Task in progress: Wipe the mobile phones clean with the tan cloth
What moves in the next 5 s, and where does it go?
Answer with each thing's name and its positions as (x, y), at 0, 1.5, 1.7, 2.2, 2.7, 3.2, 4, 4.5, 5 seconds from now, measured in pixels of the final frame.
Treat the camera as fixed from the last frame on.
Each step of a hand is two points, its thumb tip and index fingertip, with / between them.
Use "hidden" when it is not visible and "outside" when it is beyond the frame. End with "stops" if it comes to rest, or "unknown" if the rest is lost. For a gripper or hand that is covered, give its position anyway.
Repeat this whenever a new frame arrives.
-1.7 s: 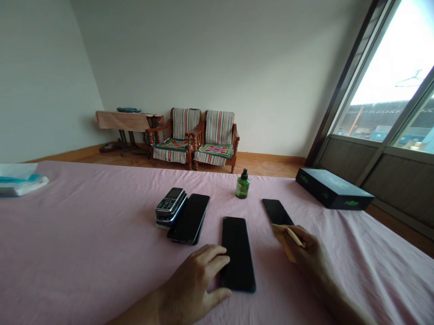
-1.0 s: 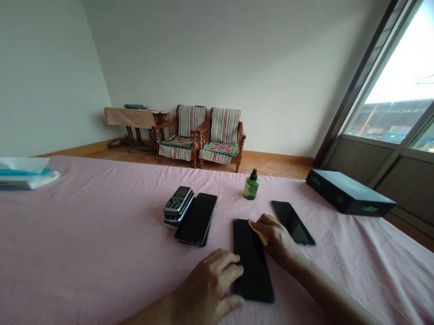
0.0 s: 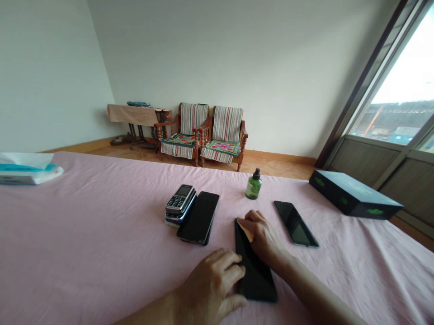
tan cloth: (247, 231) (250, 263) (253, 281) (262, 303) (286, 283) (275, 306) (264, 225) (272, 255) (295, 314)
left hand: (246, 309)/(252, 275) (246, 306)/(246, 269) (243, 304)/(244, 261) (245, 298)/(247, 252) (250, 311)/(248, 251) (245, 305)/(248, 251) (255, 309)/(248, 251) stops
right hand: (248, 230)/(239, 234) (244, 262)/(234, 264) (243, 274)/(234, 277) (248, 294)/(247, 312) (273, 287)/(266, 301) (265, 300)/(262, 323) (264, 223)/(254, 222) (263, 252)/(255, 256) (279, 304)/(277, 322)

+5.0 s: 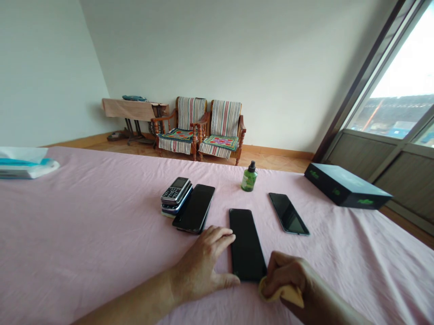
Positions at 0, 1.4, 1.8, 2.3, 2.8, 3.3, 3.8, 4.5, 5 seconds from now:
tan cloth: (281, 292) (259, 279) (255, 230) (235, 216) (241, 237) (249, 265) (259, 286) (237, 218) (260, 216)
right hand: (267, 284)/(264, 299) (246, 274)/(241, 280) (252, 228)/(242, 226) (235, 213)/(225, 218) (238, 237)/(223, 235) (241, 262)/(229, 264) (244, 282)/(239, 288) (236, 215)/(228, 221) (260, 215)/(250, 217)

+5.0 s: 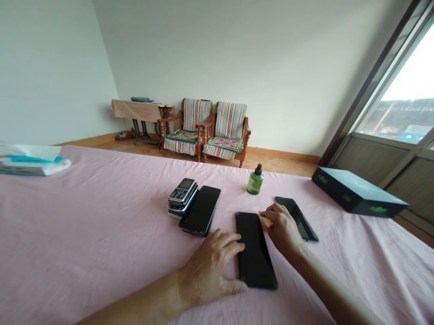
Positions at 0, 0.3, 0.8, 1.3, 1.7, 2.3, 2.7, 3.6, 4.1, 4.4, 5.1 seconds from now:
blue-backed smartphone: (254, 248) (254, 249) (254, 249) (253, 249) (253, 252) (252, 252) (253, 246) (254, 247) (254, 249) (253, 247) (241, 230)
tan cloth: (267, 220) (259, 222) (267, 241) (281, 280) (245, 221) (252, 259) (259, 287) (269, 301) (286, 269) (292, 267) (267, 251)
left hand: (252, 298)/(248, 249) (252, 298)/(249, 249) (251, 300)/(249, 249) (250, 299)/(248, 249) (245, 296)/(244, 230) (245, 293)/(243, 228) (247, 300)/(247, 231) (250, 297)/(249, 242) (247, 296)/(252, 255) (243, 286)/(254, 254) (237, 262)/(245, 243)
right hand: (266, 219)/(256, 221) (260, 219)/(249, 217) (266, 238)/(256, 245) (270, 270)/(264, 283) (246, 218)/(235, 217) (250, 257)/(232, 249) (249, 276)/(241, 285) (258, 290)/(248, 294) (278, 267)/(266, 270) (277, 258)/(272, 258) (256, 239)/(249, 240)

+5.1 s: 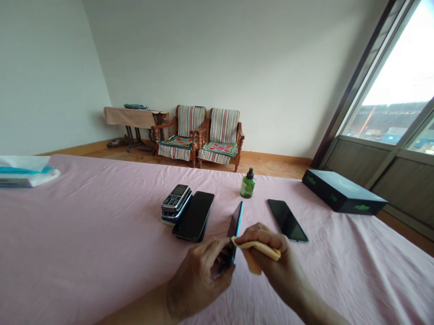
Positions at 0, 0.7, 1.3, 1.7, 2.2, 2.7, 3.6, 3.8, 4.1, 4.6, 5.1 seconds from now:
tan cloth: (255, 252) (245, 217) (240, 247) (250, 205) (241, 223) (232, 261) (261, 223) (261, 221) (260, 225) (264, 221) (245, 237)
left hand: (228, 265)/(236, 246) (223, 264)/(232, 249) (223, 262)/(230, 249) (220, 258)/(228, 242) (221, 259)/(228, 241) (223, 259)/(225, 243) (214, 243)/(219, 240) stops
right hand: (245, 241)/(238, 242) (238, 211)/(230, 207) (231, 240)/(220, 235) (245, 201)/(238, 198) (238, 217)/(226, 210) (227, 253)/(211, 240) (258, 217)/(251, 208) (258, 216)/(250, 212) (255, 220)/(253, 230) (259, 216)/(252, 214) (249, 234)/(234, 215)

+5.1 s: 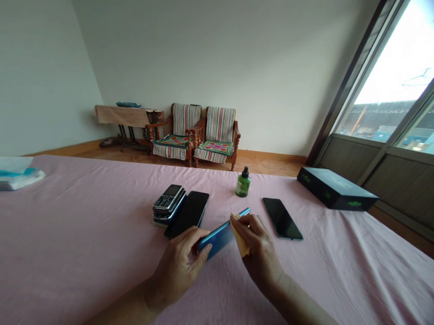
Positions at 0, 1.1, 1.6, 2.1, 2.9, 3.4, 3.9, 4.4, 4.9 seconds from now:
blue-backed smartphone: (222, 235) (226, 233) (226, 238) (222, 230) (235, 246) (235, 244) (227, 229) (226, 234) (234, 235)
tan cloth: (240, 238) (257, 220) (260, 220) (256, 227) (264, 219) (257, 222) (229, 255) (235, 242) (249, 216)
left hand: (210, 244)/(215, 241) (211, 248)/(213, 250) (213, 241)/(209, 247) (207, 229)/(204, 235) (225, 275)/(237, 247) (229, 277)/(237, 266) (221, 264)/(227, 265) (218, 260)/(222, 250) (224, 265)/(233, 252)
right hand: (244, 234)/(228, 215) (253, 217)/(247, 217) (255, 221)/(253, 229) (254, 223)/(246, 220) (259, 220)/(251, 210) (258, 223)/(246, 208) (228, 251)/(214, 234) (240, 246)/(222, 222) (252, 220)/(237, 205)

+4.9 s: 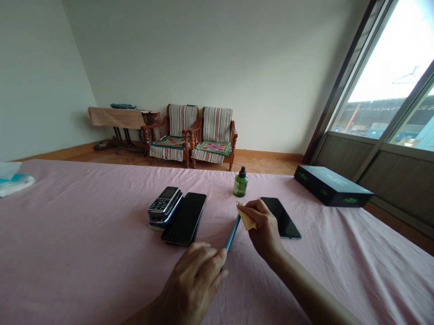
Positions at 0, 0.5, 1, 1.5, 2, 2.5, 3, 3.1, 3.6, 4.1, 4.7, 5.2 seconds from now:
blue-backed smartphone: (231, 237) (230, 226) (231, 237) (227, 233) (218, 238) (216, 237) (222, 226) stops
tan cloth: (246, 217) (230, 257) (255, 217) (233, 250) (240, 248) (233, 269) (252, 239) (251, 240) (248, 247) (240, 256) (233, 263) (235, 271)
left hand: (221, 268)/(230, 255) (217, 264)/(227, 257) (213, 265)/(223, 256) (214, 261)/(220, 252) (206, 251)/(211, 238) (208, 252)/(212, 246) (202, 239)/(207, 233) (203, 240)/(209, 235) (199, 244)/(209, 238) (204, 244)/(212, 241) (208, 245)/(212, 240) (209, 247)/(214, 242)
right hand: (250, 221)/(235, 206) (230, 254)/(215, 239) (254, 214)/(246, 206) (232, 250)/(218, 234) (237, 248)/(226, 225) (231, 258)/(220, 236) (246, 231)/(237, 223) (245, 232)/(237, 224) (243, 233)/(232, 227) (253, 253)/(235, 233) (242, 263)/(224, 239) (238, 263)/(223, 245)

